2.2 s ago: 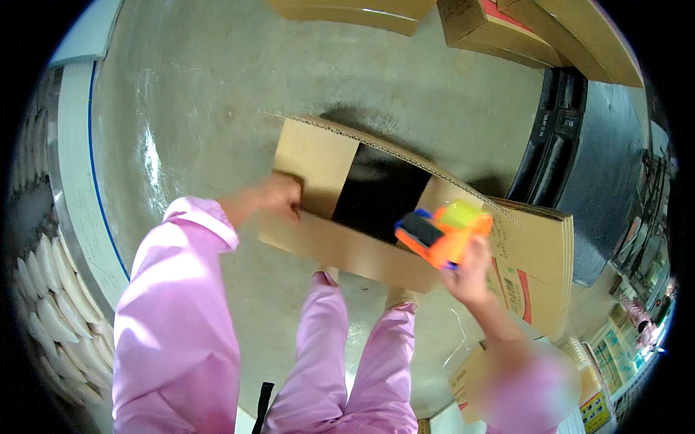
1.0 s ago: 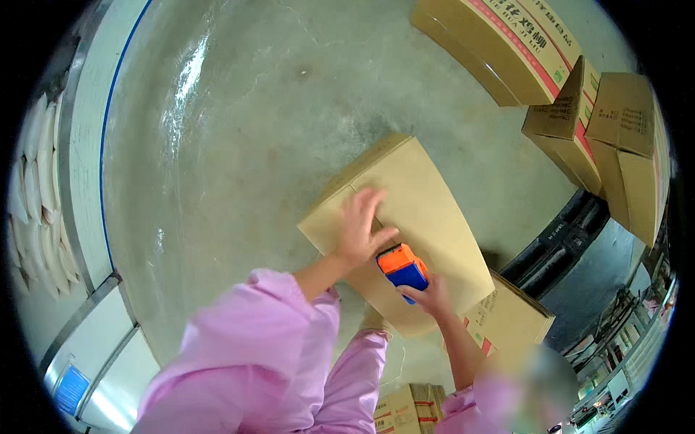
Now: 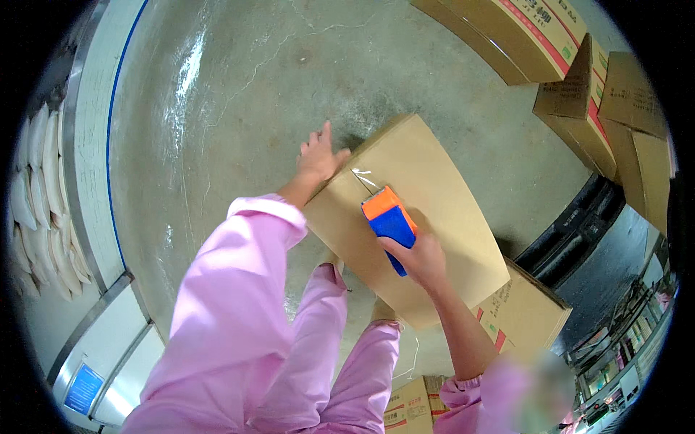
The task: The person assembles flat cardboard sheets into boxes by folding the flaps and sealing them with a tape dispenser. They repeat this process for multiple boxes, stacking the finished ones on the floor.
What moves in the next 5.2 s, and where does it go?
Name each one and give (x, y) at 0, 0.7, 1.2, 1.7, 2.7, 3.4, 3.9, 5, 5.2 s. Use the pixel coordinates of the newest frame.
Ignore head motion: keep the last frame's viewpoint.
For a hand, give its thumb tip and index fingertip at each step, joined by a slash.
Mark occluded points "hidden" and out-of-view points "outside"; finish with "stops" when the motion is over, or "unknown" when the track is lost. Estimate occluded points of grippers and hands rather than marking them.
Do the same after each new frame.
orange and blue tape dispenser: (390, 221) (465, 321) (466, 327) (449, 309) (667, 254) (445, 365) (475, 387) (431, 353) (447, 363)
brown cardboard box with red stripe: (407, 217) (408, 231) (434, 247) (421, 230) hidden (609, 74) stops
brown cardboard box with red stripe: (521, 315) (521, 315) (521, 315) (521, 315) (521, 315) (521, 315) (510, 350) (418, 273) (411, 266)
left hand: (346, 146)/(333, 133) (350, 155)/(323, 135) (435, 322)/(461, 320) (437, 319)/(439, 304) unknown
right hand: (381, 242)/(404, 247) (460, 337)/(467, 329) (459, 340)/(463, 334) (446, 306)/(446, 309) (668, 241)/(662, 228) (436, 367)/(441, 355) (466, 392)/(471, 381) (405, 381)/(439, 351) (430, 372)/(452, 359)

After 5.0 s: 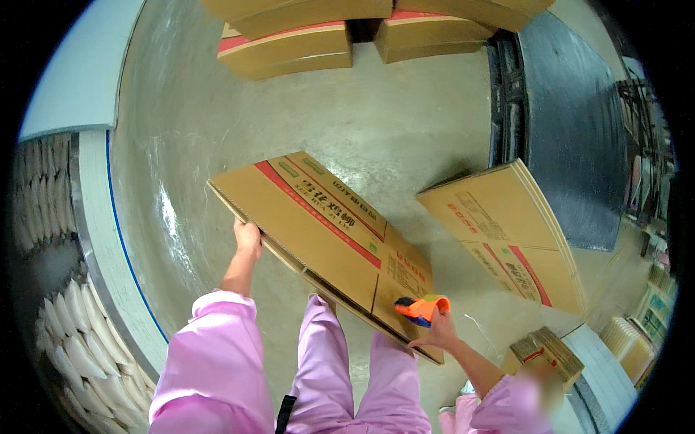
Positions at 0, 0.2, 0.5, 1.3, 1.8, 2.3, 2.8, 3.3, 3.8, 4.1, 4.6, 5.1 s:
orange and blue tape dispenser: (422, 309) (443, 308) (456, 255) (367, 210) (347, 84) (326, 200) (303, 237) (284, 229) (273, 225) (285, 230) (423, 274) (428, 288)
brown cardboard box with red stripe: (331, 244) (317, 242) (315, 245) (321, 230) (310, 212) (289, 218) (280, 217) (273, 217) (305, 220) (316, 220) (333, 233) (336, 224)
left hand: (256, 215)/(251, 206) (255, 229)/(246, 213) (222, 242)/(211, 208) (254, 302)/(280, 279) (249, 219)/(234, 210) (254, 205)/(236, 200) (260, 205)/(240, 195) (229, 200)/(233, 199) (245, 200)/(236, 200) (258, 199)/(257, 203) (278, 198)/(260, 182) (385, 275)/(405, 272)
right hand: (411, 348)/(432, 303) (432, 327)/(445, 302) (428, 270)/(454, 267) (361, 226)/(373, 216) (332, 128)/(349, 129) (311, 215)/(324, 208) (300, 253)/(317, 249) (280, 246)/(301, 245) (267, 239)/(295, 237) (281, 248)/(310, 243) (423, 289)/(435, 277) (427, 298)/(440, 295)

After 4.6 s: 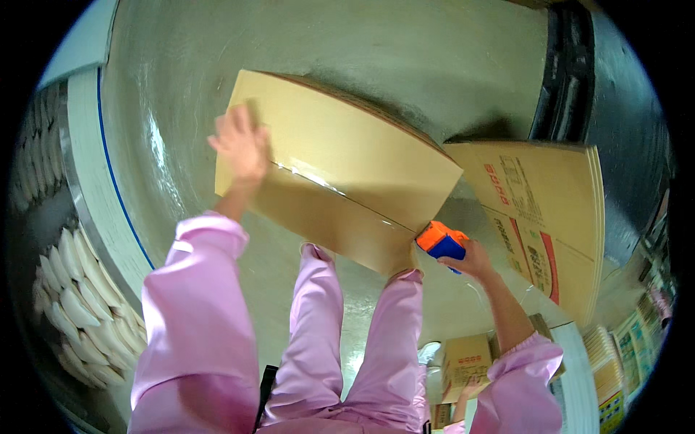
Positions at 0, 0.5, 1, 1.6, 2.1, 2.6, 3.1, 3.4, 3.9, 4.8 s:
orange and blue tape dispenser: (442, 243) (444, 260) (436, 250) (431, 215) (622, 152) hidden hidden hidden (512, 370) (525, 317)
brown cardboard box with red stripe: (337, 174) (347, 167) (345, 164) (335, 151) hidden hidden hidden hidden hidden hidden
brown cardboard box with red stripe: (532, 217) (532, 217) (532, 217) (532, 217) (532, 217) (532, 217) (532, 217) (532, 217) (556, 250) (447, 251)
left hand: (267, 127)/(244, 106) (398, 239)/(423, 239) (404, 242)/(414, 237) (243, 97)/(225, 101) unknown
right hand: (440, 263)/(455, 249) (442, 274)/(455, 269) (426, 257)/(438, 266) (420, 214)/(416, 217) (610, 321)/(606, 290) unknown

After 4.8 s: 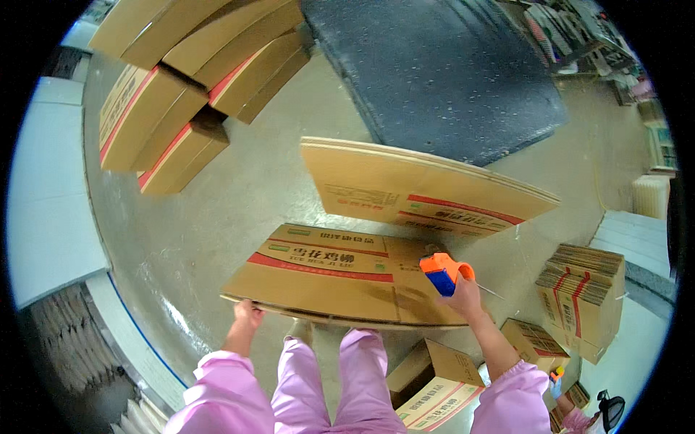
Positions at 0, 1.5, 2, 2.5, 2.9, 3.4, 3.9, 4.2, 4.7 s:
orange and blue tape dispenser: (445, 272) (277, 261) (167, 252) (221, 248) (239, 282) (240, 292) (234, 292) (233, 292) (345, 268)
brown cardboard box with red stripe: (342, 277) (275, 286) (263, 274) (248, 279) (247, 278) (260, 276) (256, 277) (260, 275) (274, 272)
left hand: (249, 293)/(253, 291) (230, 358)/(240, 333) (222, 303)/(223, 288) (214, 297)/(210, 293) (213, 288)/(199, 291) (221, 292)/(227, 286) (212, 286)/(215, 287) (214, 285)/(216, 288) (211, 288)/(210, 293)
right hand: (433, 303)/(450, 272) (279, 270)/(280, 264) (177, 262)/(161, 251) (221, 263)/(227, 257) (238, 296)/(247, 287) (241, 302)/(247, 294) (234, 302)/(246, 292) (232, 300)/(245, 291) (343, 281)/(358, 268)

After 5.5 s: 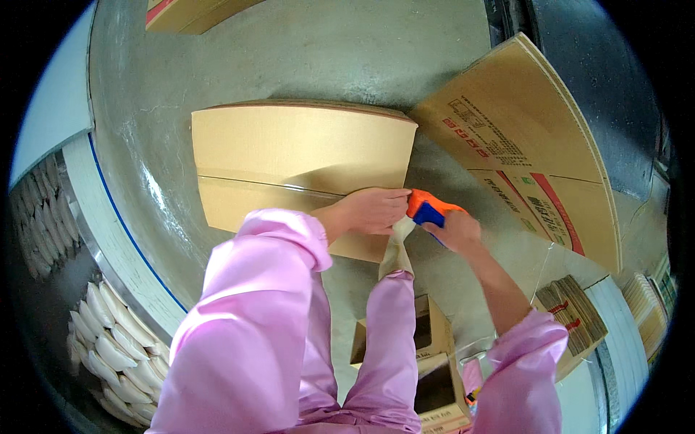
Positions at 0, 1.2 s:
left hand: (385, 234)/(403, 209) (23, 237)/(21, 230)

